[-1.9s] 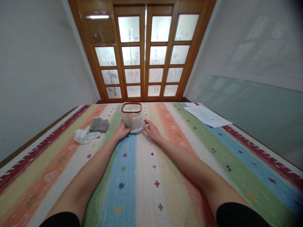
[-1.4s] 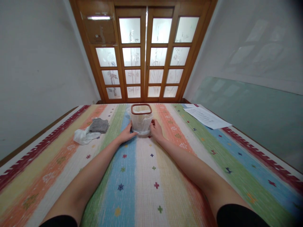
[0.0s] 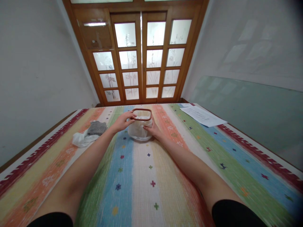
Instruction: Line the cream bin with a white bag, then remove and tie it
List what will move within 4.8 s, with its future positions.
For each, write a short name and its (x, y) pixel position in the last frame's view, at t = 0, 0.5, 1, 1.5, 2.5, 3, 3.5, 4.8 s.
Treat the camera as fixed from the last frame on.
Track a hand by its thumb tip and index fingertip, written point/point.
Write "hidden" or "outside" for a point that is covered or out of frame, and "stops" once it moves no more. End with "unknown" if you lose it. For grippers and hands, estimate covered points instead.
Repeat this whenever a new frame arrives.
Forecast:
red-brown bin rim ring: (142, 114) (142, 114) (141, 116) (141, 116) (138, 112) (107, 108) (76, 141) (84, 138)
left hand: (135, 120)/(137, 120) (134, 119)/(136, 119) (141, 121)/(143, 118) (145, 122)/(144, 123) (138, 112)/(138, 113) (110, 114)/(110, 113) (85, 143)/(84, 144) (123, 121)/(124, 121)

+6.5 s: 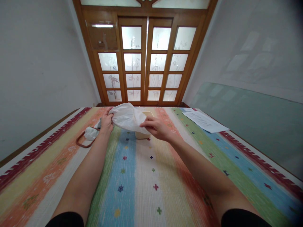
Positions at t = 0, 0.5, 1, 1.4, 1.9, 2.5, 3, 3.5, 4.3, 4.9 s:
white plastic bin bag: (128, 118) (131, 127) (131, 132) (135, 133) (137, 120) (139, 110) (140, 111) (138, 115) (137, 111) (135, 125)
right hand: (145, 126)/(140, 128) (126, 151)/(119, 151) (129, 125)/(123, 116) (148, 123)/(141, 116) (148, 113)/(147, 114) (160, 106)/(159, 107) (164, 102)/(164, 104) (151, 114)/(155, 107) (172, 99)/(169, 98) (139, 122)/(135, 121)

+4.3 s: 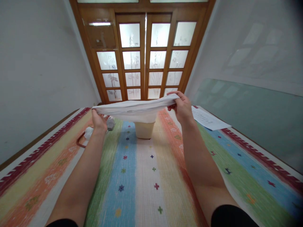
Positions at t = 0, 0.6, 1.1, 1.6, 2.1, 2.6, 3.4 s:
white plastic bin bag: (136, 110) (133, 125) (140, 120) (147, 122) (133, 122) (123, 128) (135, 136)
left hand: (94, 106)/(103, 107) (124, 113)/(135, 108) (138, 125)/(141, 120) (151, 130)/(145, 128) (124, 113)/(125, 114) (96, 110)/(92, 106) (133, 128)/(134, 121)
right hand: (171, 97)/(168, 95) (138, 121)/(133, 121) (159, 101)/(155, 102) (161, 99)/(155, 103) (151, 107)/(147, 101) unknown

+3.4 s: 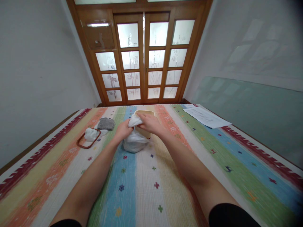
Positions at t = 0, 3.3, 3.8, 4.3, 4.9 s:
white plastic bin bag: (134, 136) (173, 142) (144, 147) (136, 147) (141, 153)
balled white plastic bundle: hidden (135, 114) (129, 114) (120, 124) (128, 119)
left hand: (133, 128)/(133, 121) (131, 117)/(140, 115) (126, 116)/(133, 118) (121, 121)/(118, 120) (128, 124)/(124, 117)

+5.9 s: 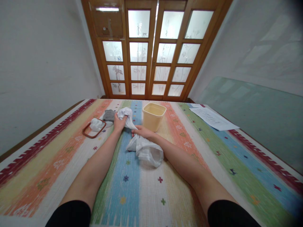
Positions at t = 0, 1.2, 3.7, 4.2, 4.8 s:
white plastic bin bag: (142, 144) (142, 133) (118, 140) (105, 127) (109, 115)
balled white plastic bundle: (125, 115) (127, 115) (133, 126) (135, 126) (140, 125)
left hand: (128, 116)/(120, 112) (135, 124)/(131, 125) unknown
right hand: (132, 132)/(132, 134) (146, 141)/(146, 141) (130, 132)/(133, 120) (134, 128)/(135, 120) (138, 123)/(139, 121)

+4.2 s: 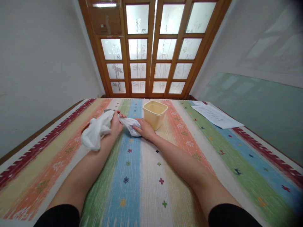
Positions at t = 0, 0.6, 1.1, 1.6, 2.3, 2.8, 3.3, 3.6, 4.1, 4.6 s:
white plastic bin bag: (103, 127) (107, 115) (105, 114) (109, 102) (142, 115) (140, 125) (135, 131) (133, 131) (135, 126) (134, 129)
balled white plastic bundle: (133, 127) (138, 125) (138, 126) (114, 126) stops
left hand: (117, 108)/(120, 111) (98, 100)/(99, 106) (84, 101)/(94, 105) (117, 106)/(117, 106) (129, 109)/(133, 108) (131, 110)/(136, 112) (131, 111)/(129, 107) (130, 117)/(127, 106) (139, 113)/(139, 111) (136, 112)/(135, 111)
right hand: (133, 127)/(134, 120) (138, 123)/(138, 120) (137, 124)/(137, 120) (130, 129)/(131, 116) (151, 107)/(152, 105) (153, 103)/(154, 113) (142, 121)/(140, 112) (136, 122)/(135, 118) (139, 117)/(140, 120) (135, 122)/(139, 124)

